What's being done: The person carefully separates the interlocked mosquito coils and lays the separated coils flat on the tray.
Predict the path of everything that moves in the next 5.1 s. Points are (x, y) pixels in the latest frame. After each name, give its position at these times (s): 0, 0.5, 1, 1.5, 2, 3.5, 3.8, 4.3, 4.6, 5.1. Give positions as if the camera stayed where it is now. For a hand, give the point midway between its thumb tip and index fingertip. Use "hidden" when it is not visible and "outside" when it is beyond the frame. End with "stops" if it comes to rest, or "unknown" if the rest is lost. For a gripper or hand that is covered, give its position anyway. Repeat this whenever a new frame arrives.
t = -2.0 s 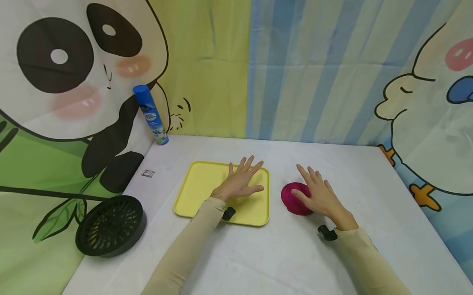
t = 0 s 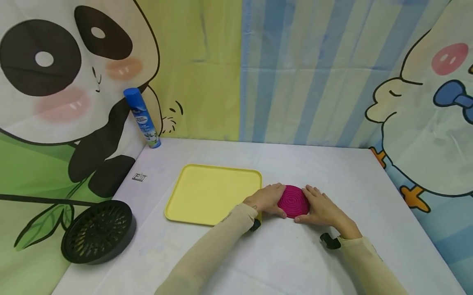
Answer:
magenta spiral mosquito coil: (293, 201) (292, 201) (293, 200) (294, 200) (294, 199) (290, 185) (289, 181) (289, 174) (287, 173) (283, 172)
magenta spiral mosquito coil: (293, 201) (292, 201) (293, 200) (294, 200) (294, 199) (290, 185) (289, 181) (289, 174) (287, 173) (283, 172)
left hand: (285, 202) (284, 202) (284, 203) (285, 201) (285, 195) (277, 176) (274, 175) (271, 172) (269, 170) (265, 169)
right hand: (298, 205) (297, 205) (296, 204) (297, 204) (299, 203) (303, 182) (303, 179) (304, 177) (302, 176) (300, 174)

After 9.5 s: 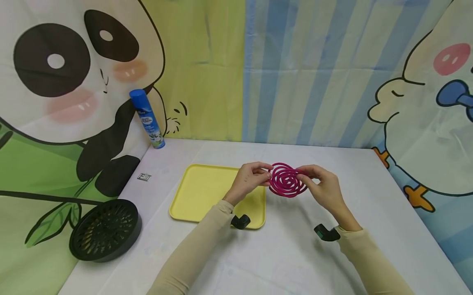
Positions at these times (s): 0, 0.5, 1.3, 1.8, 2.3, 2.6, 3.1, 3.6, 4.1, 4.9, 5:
magenta spiral mosquito coil: (286, 179) (288, 181) (286, 186) (284, 189) (284, 191) (283, 189) (280, 187) (279, 187) (278, 186) (275, 183) (276, 183)
left hand: (271, 172) (270, 175) (274, 177) (275, 180) (274, 183) (273, 182) (271, 181) (269, 180) (269, 180) stops

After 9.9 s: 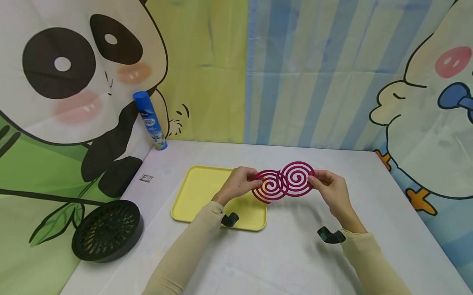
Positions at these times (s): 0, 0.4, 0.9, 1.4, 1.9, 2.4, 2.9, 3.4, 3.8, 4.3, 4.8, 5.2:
magenta spiral mosquito coil: (269, 186) (267, 186) (263, 183) (258, 181) (254, 179) (251, 179) (245, 179) (237, 181) (228, 180) (215, 181) (208, 180) (204, 181)
magenta spiral mosquito coil: (298, 179) (299, 179) (304, 175) (303, 176) (301, 176) (298, 177) (292, 178) (282, 181) (272, 183) (260, 186) (254, 186) (250, 187)
left hand: (261, 183) (259, 182) (254, 181) (248, 180) (244, 178) (241, 177) (235, 177) (226, 177) (219, 177) (205, 179) (197, 178) (193, 179)
right hand: (308, 176) (309, 177) (316, 175) (315, 175) (313, 176) (310, 177) (304, 177) (293, 180) (283, 181) (271, 183) (264, 184) (260, 185)

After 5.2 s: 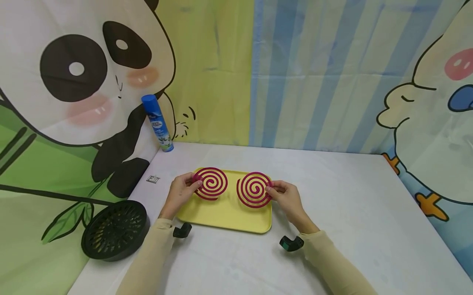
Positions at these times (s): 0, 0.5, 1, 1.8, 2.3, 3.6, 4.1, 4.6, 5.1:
magenta spiral mosquito coil: (210, 183) (208, 180) (208, 182) (206, 191) (207, 194) stops
magenta spiral mosquito coil: (255, 189) (255, 190) (254, 190) (250, 193) (250, 194) (247, 197) stops
left hand: (199, 181) (197, 180) (196, 181) (195, 189) (196, 189) (193, 192) (204, 191) (209, 198) (227, 199)
right hand: (265, 187) (265, 188) (264, 189) (260, 190) (259, 191) (255, 192) stops

